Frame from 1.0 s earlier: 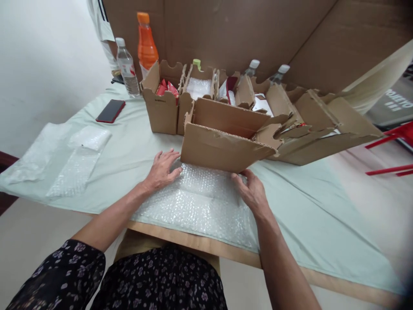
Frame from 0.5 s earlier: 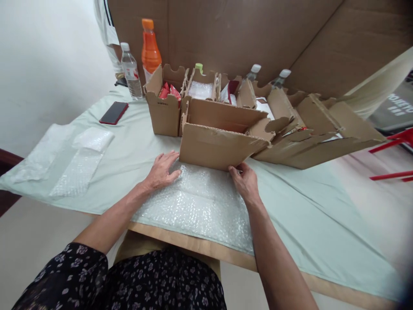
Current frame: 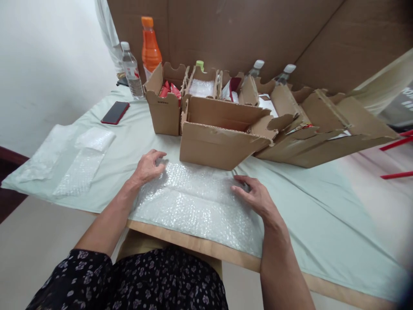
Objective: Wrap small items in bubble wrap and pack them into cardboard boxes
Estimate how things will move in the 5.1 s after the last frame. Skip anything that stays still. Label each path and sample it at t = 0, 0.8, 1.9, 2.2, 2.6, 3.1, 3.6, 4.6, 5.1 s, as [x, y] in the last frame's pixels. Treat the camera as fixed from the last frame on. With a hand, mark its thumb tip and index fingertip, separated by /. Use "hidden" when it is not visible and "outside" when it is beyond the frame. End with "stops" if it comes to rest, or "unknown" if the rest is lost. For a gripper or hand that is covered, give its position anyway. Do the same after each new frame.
left hand: [160, 165]/[166, 156] [164, 160]/[168, 158] [177, 176]/[181, 171] [177, 176]/[182, 170] [177, 176]/[180, 169] [181, 177]/[186, 168] [187, 188]/[190, 178] [172, 219]/[179, 200] [153, 203]/[164, 197]
right hand: [233, 185]/[232, 178] [242, 178]/[239, 177] [218, 190]/[214, 185] [242, 189]/[240, 186] [207, 192]/[203, 184] [218, 185]/[216, 176] [215, 181]/[215, 174] [218, 232]/[213, 215] [229, 217]/[220, 214]

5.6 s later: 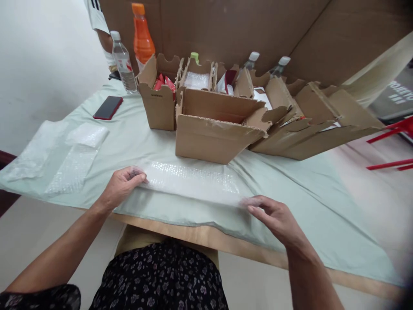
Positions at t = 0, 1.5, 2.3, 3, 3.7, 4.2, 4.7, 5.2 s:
clear bubble wrap sheet: [191, 183] [187, 179] [185, 187] [188, 188] [184, 185] stops
left hand: [146, 175]/[145, 179] [142, 171]/[139, 174] [141, 166]/[142, 161] [156, 177]/[158, 169] [171, 185]/[175, 179] [175, 187]/[179, 181] stops
right hand: [245, 206]/[241, 206] [228, 185]/[230, 185] [226, 195]/[226, 180] [226, 195]/[225, 185] [227, 193]/[228, 181] stops

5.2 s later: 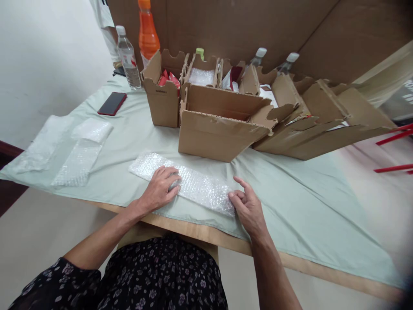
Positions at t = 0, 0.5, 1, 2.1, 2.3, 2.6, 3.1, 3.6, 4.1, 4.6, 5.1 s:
clear bubble wrap sheet: [185, 183] [183, 182] [181, 181] [177, 176] [178, 178] [177, 177] [176, 177] [176, 177] [176, 176] [175, 178] [172, 173]
right hand: [229, 191]/[231, 178] [224, 189]/[223, 178] [218, 186]/[216, 176] [213, 185]/[211, 179] [215, 190]/[210, 179] [210, 188]/[206, 178] [201, 188]/[196, 178] [199, 187]/[194, 178] [209, 183]/[208, 177] [205, 180]/[206, 173] [208, 187]/[204, 177]

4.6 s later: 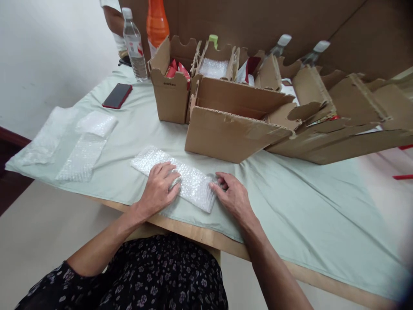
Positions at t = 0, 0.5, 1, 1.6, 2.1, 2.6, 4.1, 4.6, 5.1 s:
clear bubble wrap sheet: [181, 178] [177, 173] [180, 174] [185, 178] [183, 174] [182, 179] [186, 186] [187, 190] [190, 194]
left hand: [178, 182]/[181, 178] [183, 193]/[188, 189] [187, 193]/[192, 188] [176, 195]/[187, 188] [180, 206]/[186, 188] [177, 209]/[180, 186] [178, 208]/[181, 201] [180, 211]/[182, 201] [182, 206]/[183, 193]
right hand: [212, 182]/[213, 174] [216, 190]/[211, 179] [215, 187]/[212, 176] [211, 200]/[210, 198] [207, 195]/[204, 176] [200, 206]/[199, 185] [197, 213]/[194, 200] [198, 208]/[192, 199] [199, 204]/[193, 193]

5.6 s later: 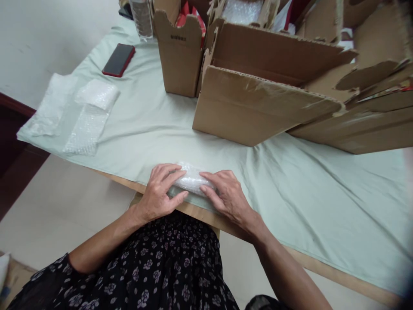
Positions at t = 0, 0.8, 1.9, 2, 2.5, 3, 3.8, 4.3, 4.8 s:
clear bubble wrap sheet: [192, 179] [193, 179] [354, 49] [310, 80] [276, 89] [268, 100] [284, 90] [244, 138] [261, 148]
open cardboard box with snack packets: [263, 86] [263, 86] [263, 86] [263, 86] [263, 86] [263, 86] [261, 100] [212, 146] [231, 159]
left hand: [185, 188]/[186, 173] [187, 179]/[180, 157] [226, 102]/[259, 50] [224, 105]/[256, 68] [224, 106]/[249, 77] [223, 111]/[245, 83] [215, 119]/[204, 88] [176, 174]/[167, 149] [186, 184]/[172, 149]
right hand: [201, 185]/[196, 175] [199, 188]/[197, 177] [379, 33]/[389, 29] [324, 64]/[331, 68] [290, 77]/[288, 78] [279, 89]/[277, 95] [277, 132]/[282, 121] [240, 177]/[240, 168] [249, 189]/[253, 180]

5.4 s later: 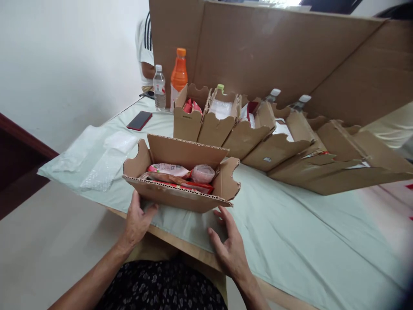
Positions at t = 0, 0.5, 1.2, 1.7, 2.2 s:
clear bubble wrap sheet: [203, 174] [190, 165] [172, 149] [166, 126] hidden
open cardboard box with snack packets: [181, 178] [169, 165] [160, 145] [158, 123] [159, 117]
left hand: [156, 201]/[148, 186] [141, 179]/[139, 168] [158, 174]/[151, 160] [155, 149]/[151, 139] [155, 140]/[153, 133]
right hand: [211, 226]/[218, 204] [185, 222]/[196, 195] [181, 177]/[178, 158] [180, 173]/[174, 164] [180, 172]/[175, 168]

